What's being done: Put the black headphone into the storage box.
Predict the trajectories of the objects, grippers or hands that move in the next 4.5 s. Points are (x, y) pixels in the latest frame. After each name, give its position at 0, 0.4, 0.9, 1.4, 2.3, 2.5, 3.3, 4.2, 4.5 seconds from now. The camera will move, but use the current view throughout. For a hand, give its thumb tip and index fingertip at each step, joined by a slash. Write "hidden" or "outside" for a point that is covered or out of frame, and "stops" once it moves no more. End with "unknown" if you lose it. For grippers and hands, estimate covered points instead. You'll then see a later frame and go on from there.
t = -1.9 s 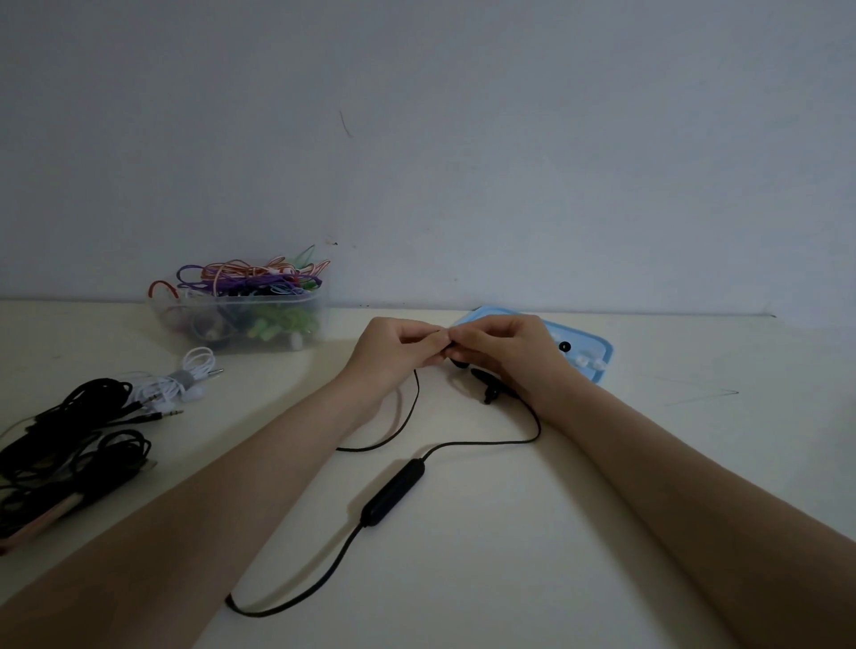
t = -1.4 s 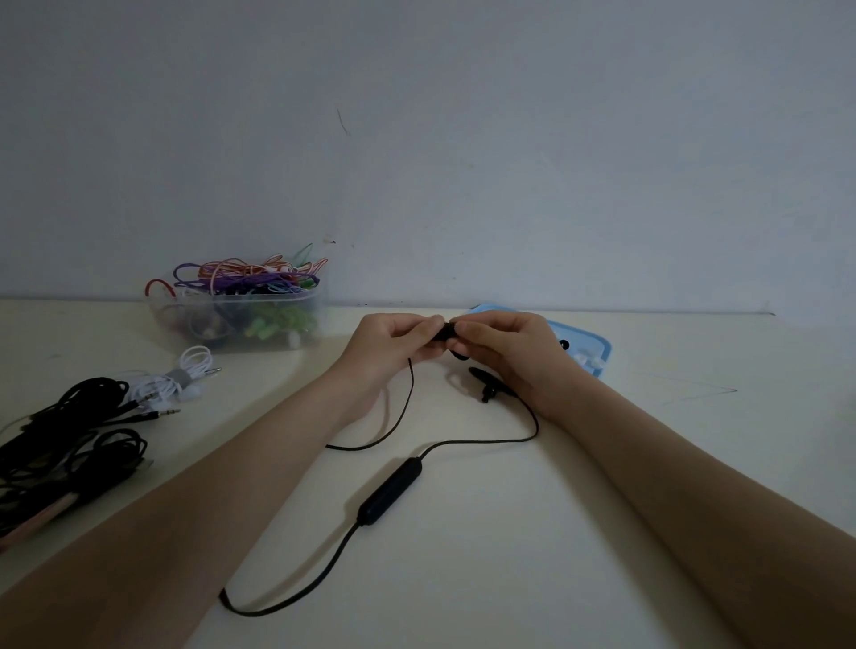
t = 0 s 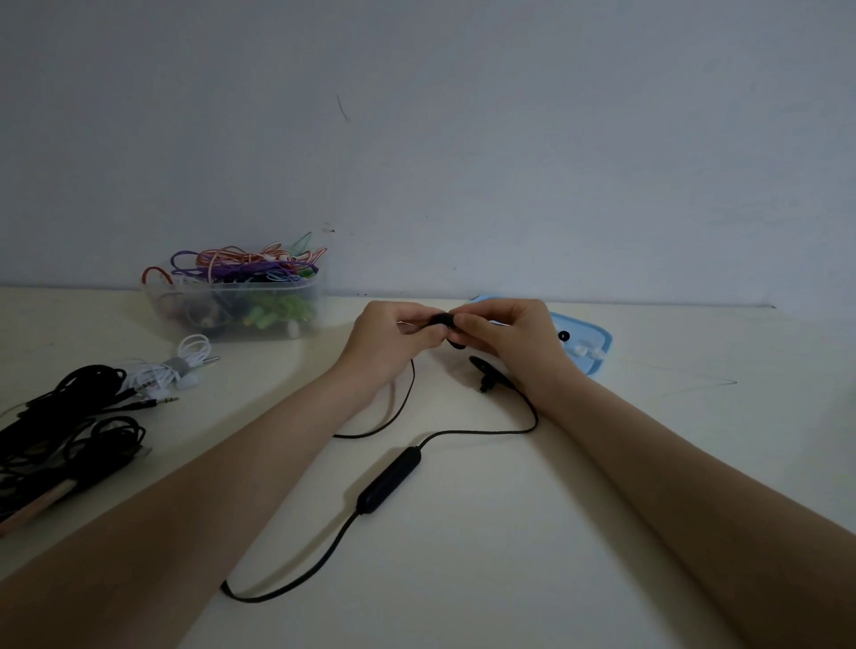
left hand: (443, 329)/(458, 316) (442, 331)/(448, 312) (435, 333)/(442, 316) (443, 326)/(450, 318) (450, 328)/(456, 316) (451, 331)/(454, 319) (452, 333)/(455, 313) (432, 304)/(452, 319) (436, 328)/(451, 321)
right hand: (459, 322)/(447, 320) (458, 322)/(448, 322) (459, 325)/(451, 328) (451, 317)/(447, 320) (437, 333)/(440, 318) (504, 279)/(489, 277) (541, 312)/(532, 317) (496, 309)/(481, 309) (455, 319)/(447, 317)

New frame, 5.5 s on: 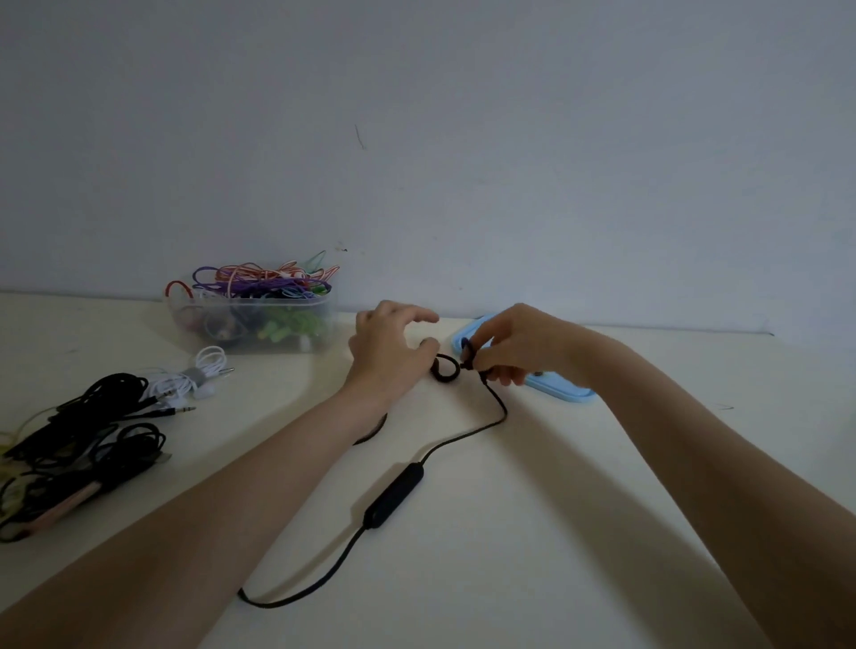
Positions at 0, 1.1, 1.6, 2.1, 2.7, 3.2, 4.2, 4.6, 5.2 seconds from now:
black ear-hook headphone: (399, 488) (384, 488) (385, 487) (383, 494) (382, 495) stops
left hand: (426, 339)/(439, 315) (449, 341)/(454, 314) (436, 338)/(449, 323) (447, 341)/(455, 326) (449, 343)/(452, 329) (448, 345)/(453, 327) (450, 344)/(456, 330) (453, 344)/(455, 331) (460, 336)/(458, 327)
right hand: (472, 364)/(463, 367) (455, 335)/(453, 328) (462, 329)/(461, 321) (461, 331)/(452, 324) (464, 337)/(452, 330) (465, 340)/(453, 333) (468, 337)/(455, 338) (470, 335)/(458, 341) (467, 325)/(456, 338)

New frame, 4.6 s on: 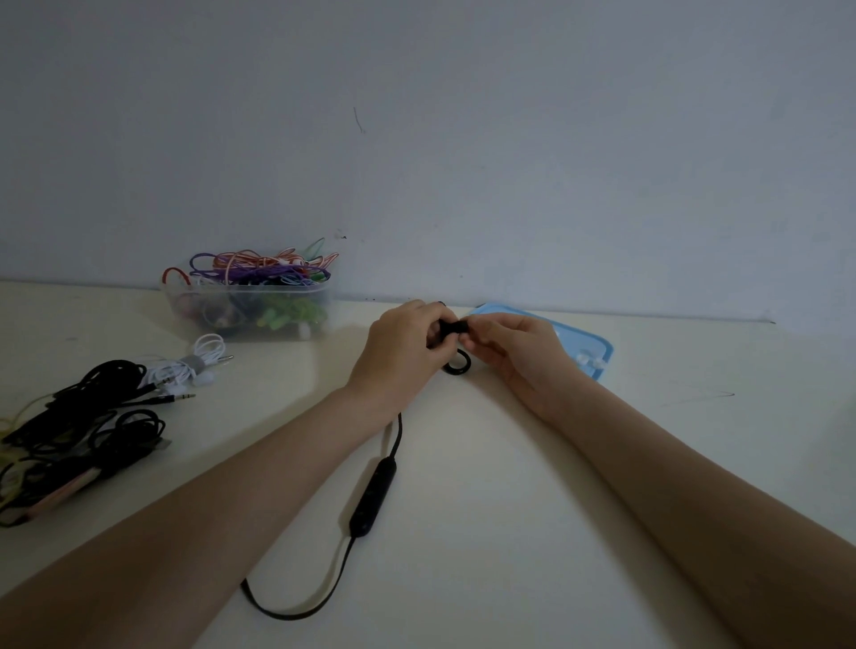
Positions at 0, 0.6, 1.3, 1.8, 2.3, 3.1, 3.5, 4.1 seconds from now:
black ear-hook headphone: (379, 484) (377, 485) (370, 463) (369, 462) (350, 495) (305, 127) (231, 177) (223, 224)
left hand: (453, 332)/(456, 319) (461, 323)/(459, 315) (427, 307)/(406, 294) (419, 309)/(421, 304) (399, 282)/(417, 289) (320, 167)/(332, 177) (227, 210)/(221, 201) (240, 274)/(270, 277)
right hand: (471, 323)/(459, 328) (468, 312)/(457, 325) (463, 329)/(449, 322) (452, 356)/(457, 328) (419, 310)/(417, 286) (408, 141)/(410, 144) (296, 220)/(300, 218) (283, 268)/(292, 277)

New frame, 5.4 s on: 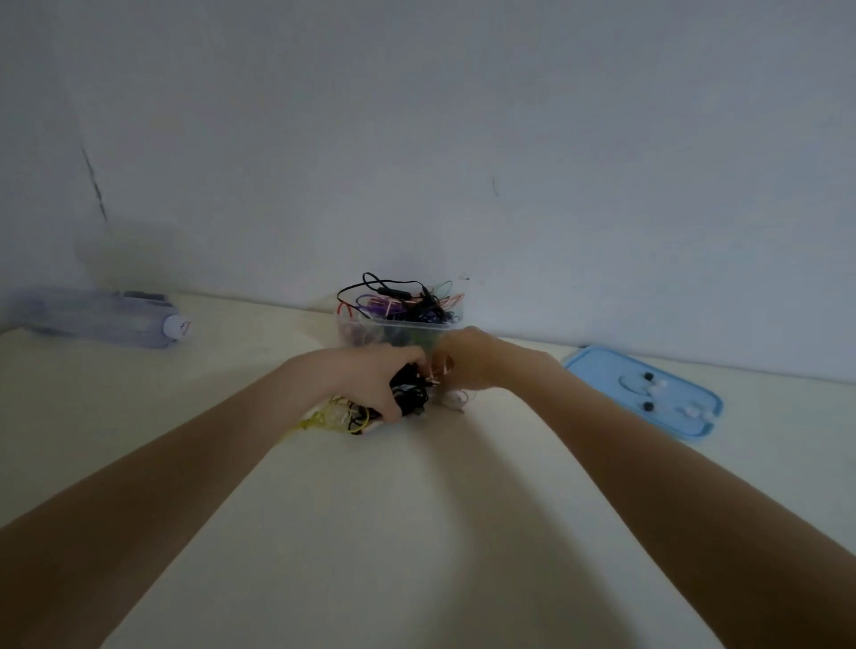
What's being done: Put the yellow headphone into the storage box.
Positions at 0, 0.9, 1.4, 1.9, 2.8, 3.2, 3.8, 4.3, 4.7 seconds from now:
yellow headphone: (334, 418) (428, 367) (543, 319) (564, 335) (574, 406) (602, 415) (590, 421) (587, 422) (572, 414)
bunch of black and white cables: (412, 389) (475, 388) stops
left hand: (395, 417)/(422, 375) (434, 356)/(426, 362) (521, 277)/(525, 287) (580, 310)/(580, 326) (559, 383)/(548, 382) (582, 414)/(588, 403) (605, 398)/(608, 400) (598, 410)/(593, 401) (586, 380)/(591, 374)
right hand: (449, 379)/(440, 372) (468, 354)/(455, 366) (540, 298)/(517, 322) (591, 297)/(580, 288) (598, 405)/(593, 414) (645, 363)/(626, 373) (673, 387)/(663, 385) (670, 380)/(660, 379) (601, 385)/(600, 376)

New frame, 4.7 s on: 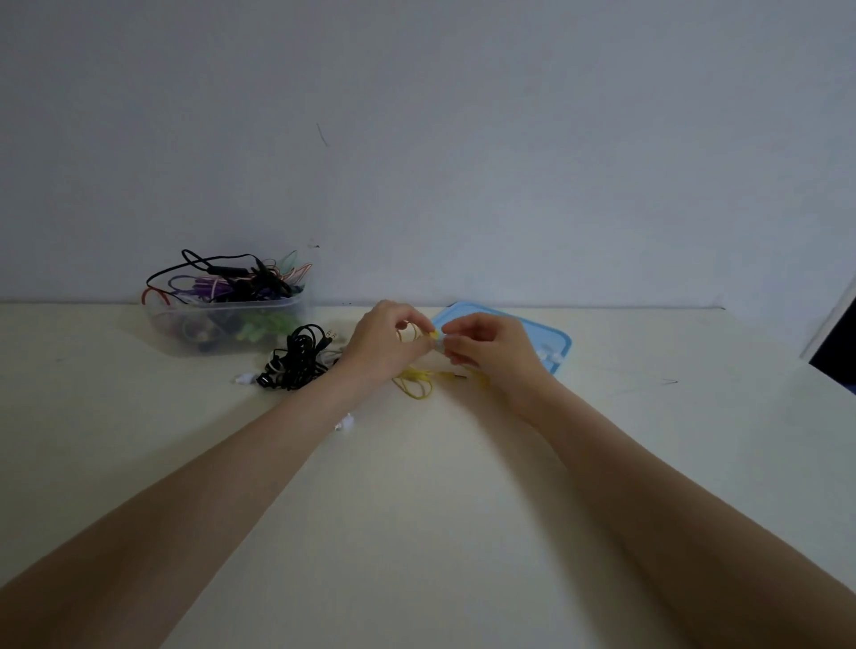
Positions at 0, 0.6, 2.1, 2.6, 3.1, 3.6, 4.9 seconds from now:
left hand: (434, 339)/(437, 332) (441, 347)/(434, 328) (440, 353)/(431, 336) (442, 352)/(446, 318) (432, 359)/(439, 329) (435, 350)/(432, 347) (428, 359)/(425, 335)
right hand: (446, 342)/(443, 333) (440, 345)/(439, 336) (447, 347)/(439, 345) (446, 342)/(442, 342) (444, 358)/(438, 347) stops

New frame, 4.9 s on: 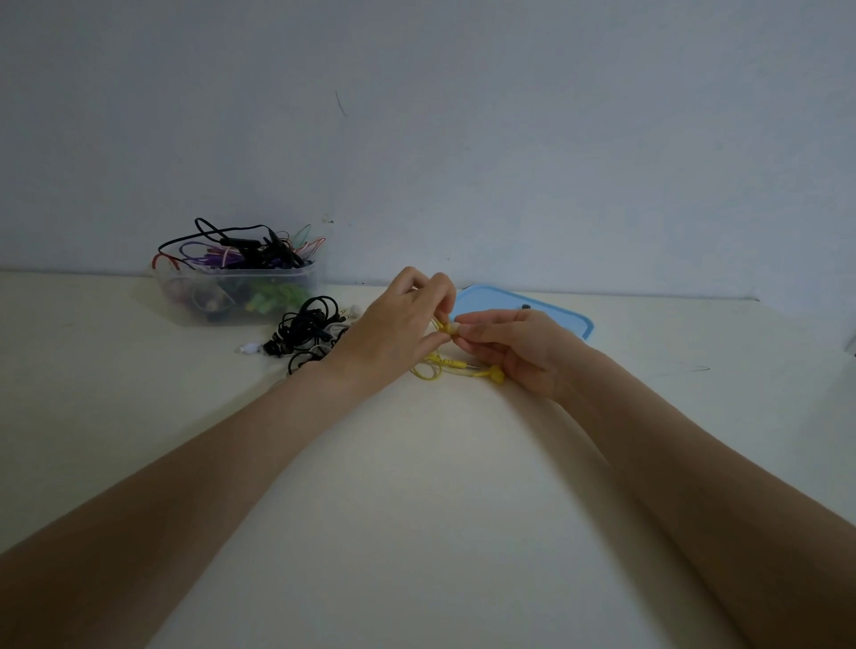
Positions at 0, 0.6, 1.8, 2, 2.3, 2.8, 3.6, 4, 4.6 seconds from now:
left hand: (443, 335)/(441, 308) (449, 329)/(447, 299) (455, 320)/(455, 298) (454, 325)/(452, 310) stops

